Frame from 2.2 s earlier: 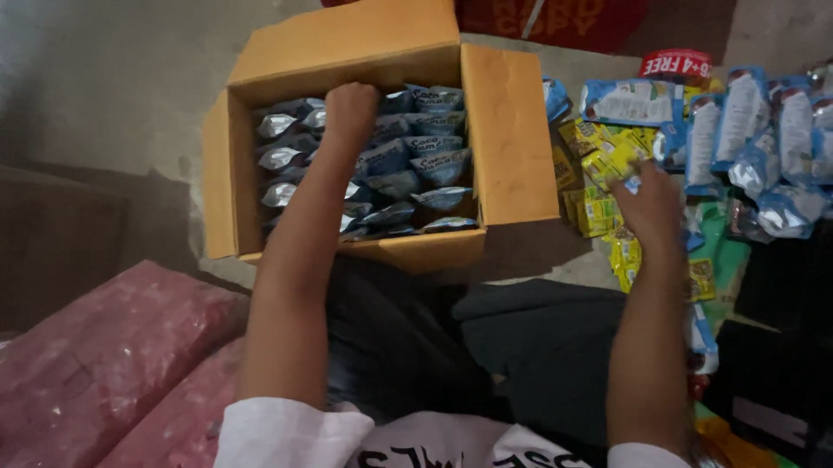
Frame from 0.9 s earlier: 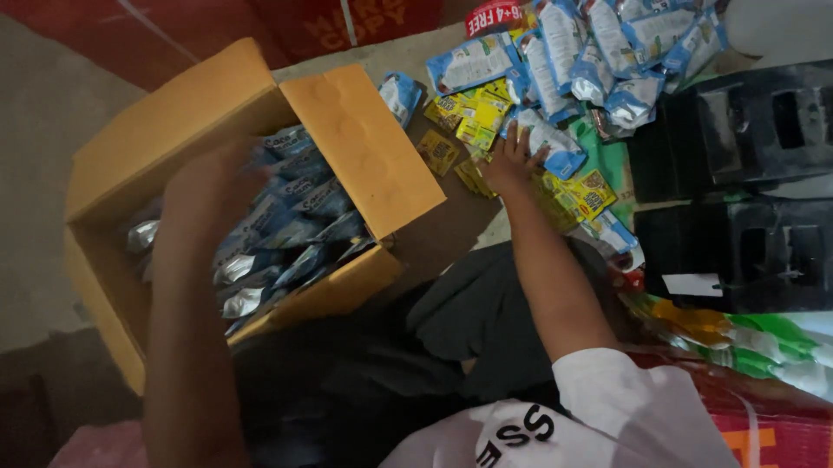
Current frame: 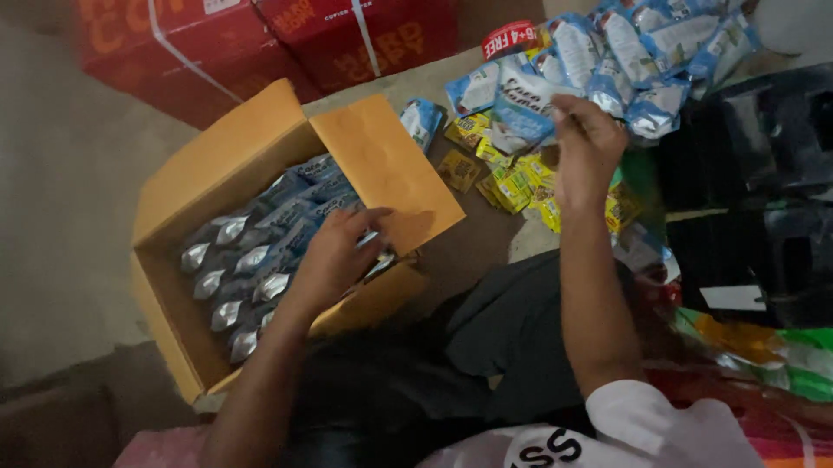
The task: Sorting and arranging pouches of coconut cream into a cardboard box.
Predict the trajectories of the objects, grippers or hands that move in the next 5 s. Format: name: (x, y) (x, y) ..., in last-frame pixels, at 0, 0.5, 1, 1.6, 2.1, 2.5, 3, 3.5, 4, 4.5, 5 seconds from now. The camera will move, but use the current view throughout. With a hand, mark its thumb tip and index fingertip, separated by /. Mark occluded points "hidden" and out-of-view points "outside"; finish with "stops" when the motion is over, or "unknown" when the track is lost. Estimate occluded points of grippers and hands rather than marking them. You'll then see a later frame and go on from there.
blue coconut cream pouch: (527, 107) (405, 190) (363, 196) (125, 228) (214, 218) (244, 211) (259, 205) stops
left hand: (386, 243)/(388, 214) (352, 216)/(361, 184) (302, 216)/(288, 169) (179, 206)/(145, 189) (225, 197)/(217, 177) (255, 203)/(245, 177) (253, 222)/(256, 174) (258, 213)/(255, 198) (280, 206)/(277, 206) (288, 208)/(271, 203) (265, 204)/(262, 196)
right hand: (558, 118)/(561, 101) (460, 206)/(470, 182) (442, 215)/(440, 170) (403, 238)/(394, 224) (400, 242)/(389, 229) (399, 243)/(388, 230) (396, 243)/(387, 231) (396, 243)/(386, 231) (393, 245)/(383, 234) (419, 194)/(414, 188) (420, 147)/(404, 150)

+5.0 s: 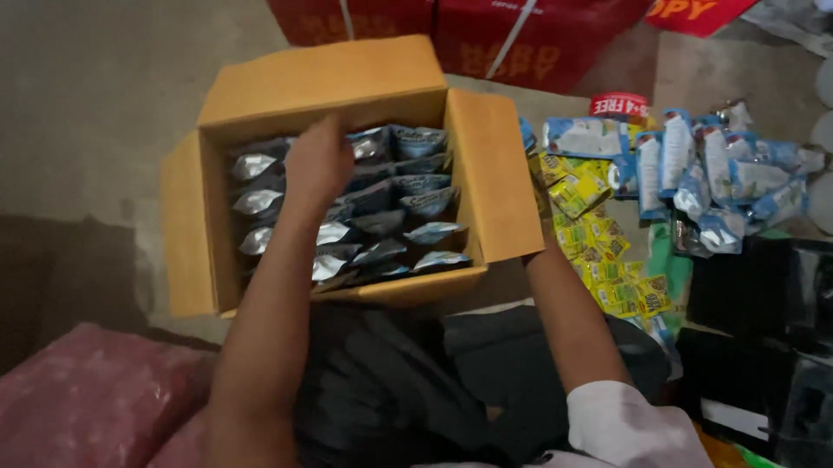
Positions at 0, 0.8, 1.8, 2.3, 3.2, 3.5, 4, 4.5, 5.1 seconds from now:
blue coconut cream pouch: (526, 134) (540, 157) (414, 279) (343, 219) (338, 212) (341, 203) (334, 228) (346, 223) (351, 212)
left hand: (345, 144)/(344, 134) (365, 132)/(355, 120) (409, 227)/(404, 177) (352, 181)/(326, 147) (338, 186)/(324, 145) (332, 194)/(322, 154) (339, 176)/(323, 159) (333, 195)/(338, 193) (339, 205)/(350, 198)
right hand: (495, 166)/(477, 160) (560, 155)/(550, 148) (496, 263)/(484, 238) (483, 268)/(472, 248) stops

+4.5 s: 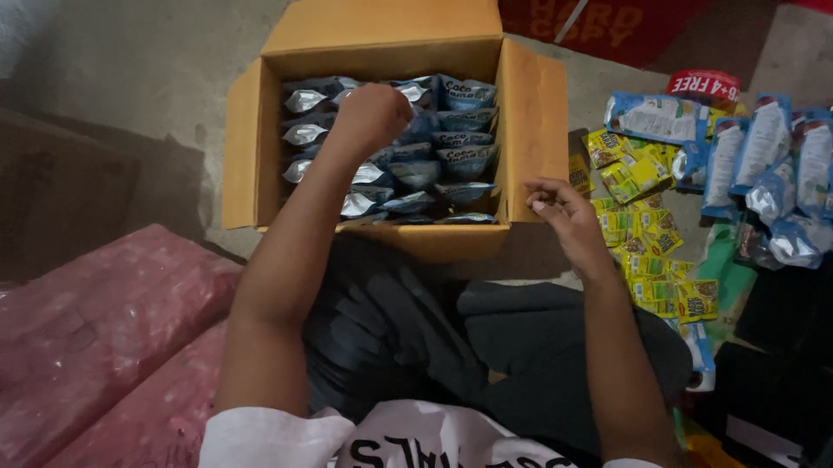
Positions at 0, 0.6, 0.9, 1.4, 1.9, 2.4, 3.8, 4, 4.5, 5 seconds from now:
blue coconut cream pouch: (414, 125) (417, 123) (420, 122) hidden hidden hidden hidden hidden hidden (402, 103)
blue coconut cream pouch: (656, 118) (656, 118) (656, 118) (656, 118) (656, 118) (646, 118) (439, 115) (421, 109) (414, 132) (416, 147)
left hand: (400, 120)/(405, 120) (404, 135)/(414, 130) (404, 139)/(410, 133) (407, 133)/(401, 134) (427, 127)/(424, 117) (438, 126)/(441, 107) (441, 137)/(440, 83) (420, 131)/(427, 85) (403, 148)/(418, 117) (402, 172)/(411, 140)
right hand: (536, 204)/(529, 185) (536, 202)/(529, 183) (542, 197)/(533, 180) (587, 182)/(581, 167) (625, 146)/(622, 134) (616, 126)/(611, 130) (626, 155)/(625, 153) (670, 180)/(666, 181) (663, 178)/(657, 175) (654, 178)/(648, 177)

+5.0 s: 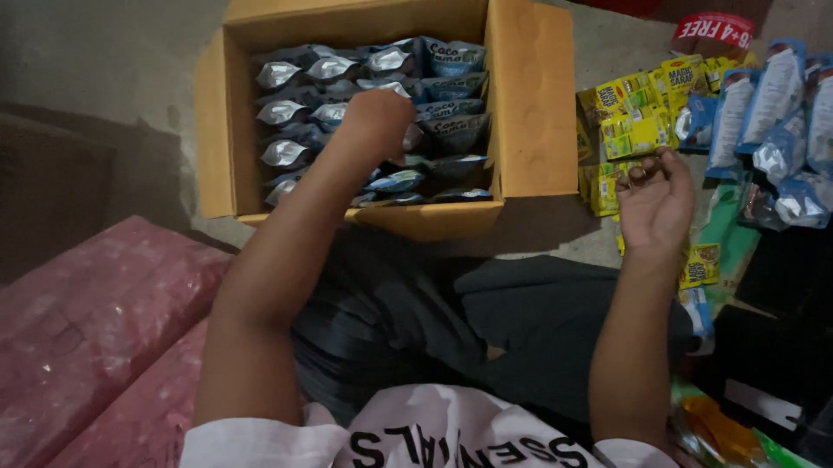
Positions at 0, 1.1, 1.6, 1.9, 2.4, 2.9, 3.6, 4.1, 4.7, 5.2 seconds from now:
blue coconut cream pouch: (409, 137) (404, 140) (404, 136) (397, 131) (389, 149) stops
blue coconut cream pouch: (730, 124) (730, 124) (730, 124) (730, 124) (730, 124) (740, 70) (521, 130) (402, 140) (436, 158) (431, 168)
left hand: (395, 162)/(402, 127) (388, 145)/(400, 125) (386, 140)/(379, 124) (381, 142)/(365, 113) (381, 134)/(370, 106) (415, 125)/(400, 107) (465, 86)/(472, 79) (406, 147)/(399, 94) (429, 170)/(439, 139) (431, 188)/(440, 157)
right hand: (671, 156)/(664, 154) (674, 158)/(667, 159) (790, 186)/(779, 178) (723, 180)/(696, 184) (702, 157)/(689, 152) (767, 125)/(752, 113) (555, 204)/(545, 163) (615, 167)/(615, 154) (602, 159)/(600, 144) unknown

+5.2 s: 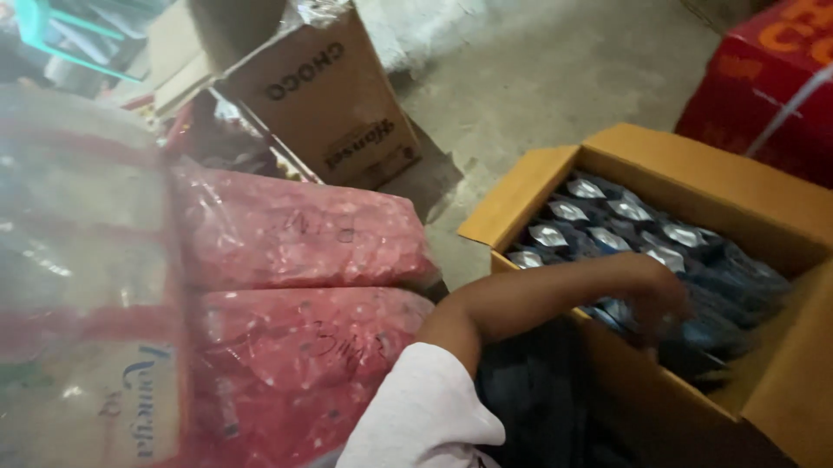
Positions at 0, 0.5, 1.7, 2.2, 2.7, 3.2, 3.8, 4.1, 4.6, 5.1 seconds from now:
blue coconut cream pouch: (655, 331) hidden hidden (636, 328) stops
blue coconut cream pouch: outside outside outside outside outside outside (807, 401) (791, 303) (788, 236) (832, 223)
left hand: (645, 346)/(670, 330) (622, 303)/(622, 292) (611, 305)/(602, 280) (649, 308)/(621, 285) (645, 305)/(626, 288) (727, 300)/(770, 265) (747, 390)/(784, 367) (725, 350)/(749, 309) (749, 296)/(766, 249) (742, 238)/(761, 217)

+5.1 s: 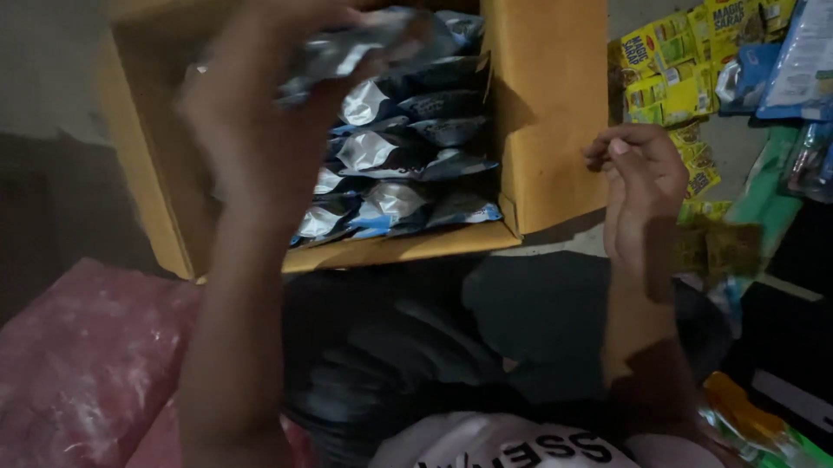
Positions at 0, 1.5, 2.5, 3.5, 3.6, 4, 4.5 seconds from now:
blue coconut cream pouch: (364, 49) (483, 30) (466, 48) (466, 48) (466, 48) (466, 48) hidden
blue coconut cream pouch: (802, 62) (802, 62) (783, 59) (426, 73) (422, 93) (429, 65) (447, 85)
left hand: (361, 62)/(340, 24) (465, 126)/(440, 41) (429, 42)/(426, 19) (395, 83)/(394, 26) (408, 101)/(417, 55) (404, 52)/(390, 4) (430, 90)/(460, 22)
right hand: (615, 145)/(609, 136) (590, 143)/(584, 139) (789, 90)/(792, 73) (667, 107)/(642, 102) (660, 111)/(636, 105) (639, 116)/(623, 110) (641, 111)/(629, 102)

